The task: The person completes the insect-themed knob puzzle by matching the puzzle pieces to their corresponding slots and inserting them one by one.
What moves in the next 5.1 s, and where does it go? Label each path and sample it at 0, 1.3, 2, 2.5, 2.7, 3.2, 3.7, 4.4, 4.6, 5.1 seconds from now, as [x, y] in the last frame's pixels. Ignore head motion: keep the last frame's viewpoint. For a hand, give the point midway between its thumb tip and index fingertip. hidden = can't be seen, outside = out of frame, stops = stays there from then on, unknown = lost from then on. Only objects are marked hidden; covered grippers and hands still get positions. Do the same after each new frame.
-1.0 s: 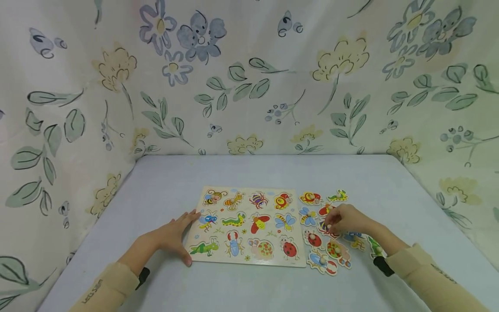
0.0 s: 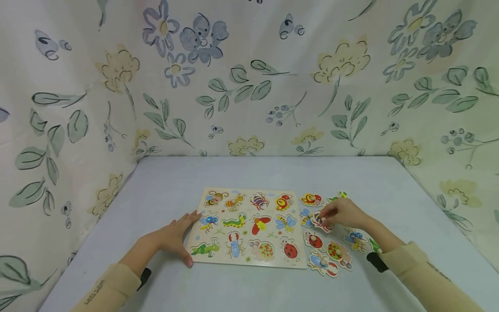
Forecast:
striped spider puzzle piece: [322, 223] [290, 215] [282, 211] [271, 208] [268, 207] [260, 203] stops
right hand: [321, 223] [291, 214] [281, 210] [271, 208] [267, 208] [260, 201] stops

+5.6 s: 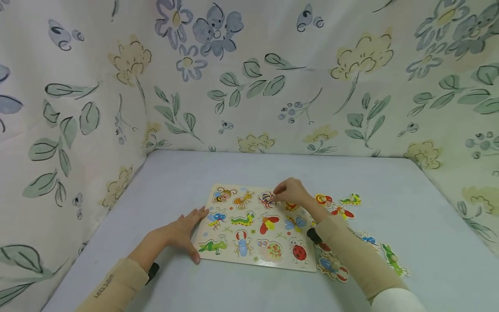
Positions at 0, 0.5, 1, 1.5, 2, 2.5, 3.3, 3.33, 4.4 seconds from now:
red and yellow bug puzzle piece: [323, 200] [323, 200] [323, 200] [321, 200] [321, 200] [321, 200] [320, 201] [320, 201] [304, 201]
right hand: [273, 197] [295, 195] [319, 196] [321, 200] [321, 201] [321, 200] [320, 198] [320, 198] [304, 199]

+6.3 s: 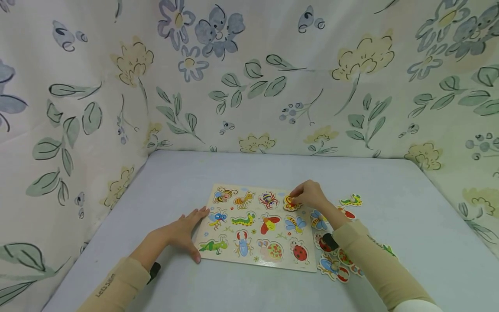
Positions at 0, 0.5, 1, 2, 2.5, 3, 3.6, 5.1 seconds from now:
right hand: [291, 200] [291, 202] [292, 201] [292, 201] [303, 202] [316, 210] [335, 222] [367, 248]

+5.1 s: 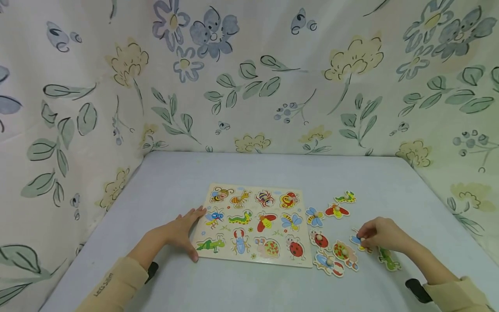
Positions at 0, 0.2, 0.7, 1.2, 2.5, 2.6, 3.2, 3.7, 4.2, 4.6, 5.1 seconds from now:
blue dragonfly puzzle piece: [359, 240] [359, 240] [356, 234] [353, 227] [314, 230] [311, 230] [298, 231] [287, 232] [275, 234] [265, 233] [254, 233]
right hand: [361, 243] [361, 243] [356, 235] [354, 231] [312, 232] [310, 232] [298, 231] [287, 233] [276, 234] [266, 234] [253, 234]

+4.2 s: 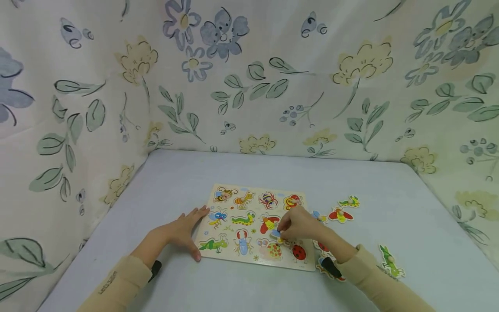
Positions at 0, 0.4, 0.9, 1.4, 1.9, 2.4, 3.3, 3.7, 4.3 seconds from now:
blue dragonfly puzzle piece: [279, 236] [269, 235] [257, 234] [246, 232] [230, 227] [221, 222] [217, 217] stops
right hand: [279, 236] [269, 236] [257, 235] [245, 232] [228, 227] [220, 222] [213, 221] [213, 221] [220, 221]

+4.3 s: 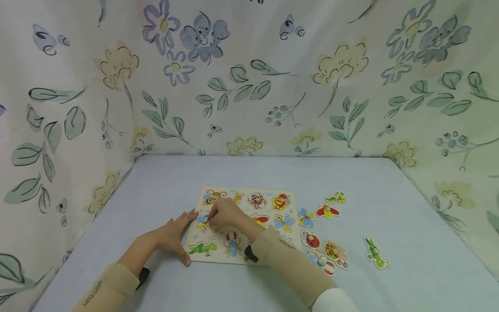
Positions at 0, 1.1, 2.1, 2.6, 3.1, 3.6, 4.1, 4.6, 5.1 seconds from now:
right hand: [209, 224] [255, 208] [304, 197] [324, 195] [337, 198] [336, 200] [336, 200] [336, 200] [332, 197]

